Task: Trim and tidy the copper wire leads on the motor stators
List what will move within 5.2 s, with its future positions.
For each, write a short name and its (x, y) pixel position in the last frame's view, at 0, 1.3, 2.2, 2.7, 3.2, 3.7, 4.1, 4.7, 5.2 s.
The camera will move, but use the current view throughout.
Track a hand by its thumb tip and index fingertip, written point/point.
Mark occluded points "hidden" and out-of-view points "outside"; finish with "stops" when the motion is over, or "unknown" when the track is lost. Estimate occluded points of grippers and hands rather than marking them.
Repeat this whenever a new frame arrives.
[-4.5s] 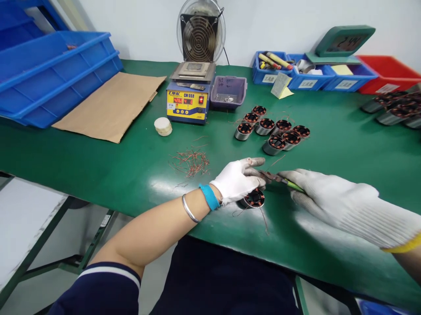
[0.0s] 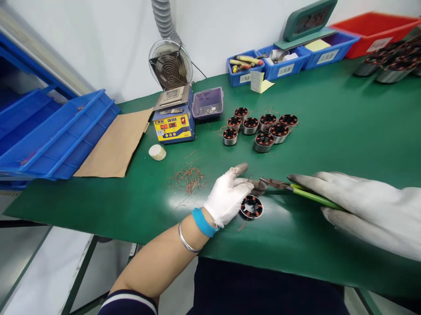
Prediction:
green-handled wire cutters: hidden (286, 183) (287, 181) (290, 179) (343, 190) stops
copper-wound motor stator: (251, 207) (253, 207) (255, 207) (255, 209) (245, 208) (408, 127) hidden hidden hidden
copper-wound motor stator: (287, 123) (287, 123) (287, 123) (287, 123) (287, 123) (287, 123) (292, 121) (258, 202) (269, 201)
left hand: (258, 185)/(248, 165) (251, 182)/(249, 164) (254, 183)/(250, 165) (253, 182)/(248, 165) (237, 166)/(223, 151) (247, 171)/(232, 156) (241, 168)/(232, 156) (261, 222)/(266, 180) (271, 202)/(263, 202)

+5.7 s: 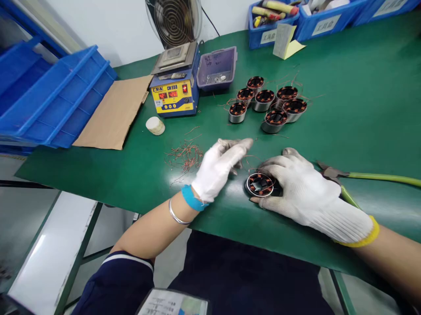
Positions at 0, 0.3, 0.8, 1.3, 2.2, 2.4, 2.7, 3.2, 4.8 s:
copper-wound motor stator: (261, 186) (268, 186) (267, 183) (263, 184) (265, 185) (256, 180) (254, 181) (255, 184) (251, 186)
left hand: (252, 150)/(246, 151) (256, 177)/(255, 178) (275, 188)/(261, 158) (265, 207)/(256, 153) (272, 193)/(266, 151) (273, 194)/(259, 167) (272, 199)/(268, 173) (279, 201)/(269, 177) (271, 211)/(272, 170)
right hand: (254, 193)/(257, 176) (251, 191)/(253, 177) (264, 190)/(255, 160) (264, 178)/(251, 157) unknown

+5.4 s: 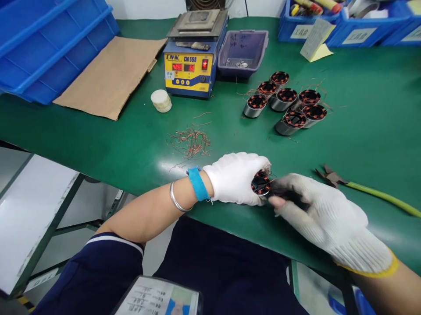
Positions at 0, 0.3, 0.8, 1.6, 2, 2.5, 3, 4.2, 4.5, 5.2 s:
copper-wound motor stator: (261, 184) (260, 183) (256, 188) (264, 188) (263, 189) (259, 186) (261, 187) (262, 177) (267, 183) (289, 182)
left hand: (261, 198)/(264, 176) (265, 199)/(263, 174) (305, 230)/(298, 183) (271, 191)/(262, 194) (269, 189)/(263, 191) (265, 189)/(266, 192) (266, 189)/(265, 190) (261, 191)/(263, 170) (263, 195)/(268, 174) (294, 209)/(283, 167)
right hand: (269, 194)/(271, 192) (277, 189)/(270, 194) (274, 195)/(273, 202) (268, 195)/(271, 184) (277, 183)/(264, 172) (285, 164)/(269, 165) (279, 170)/(273, 173) (280, 187)/(276, 187) (283, 197)/(279, 190) (324, 183)/(317, 212)

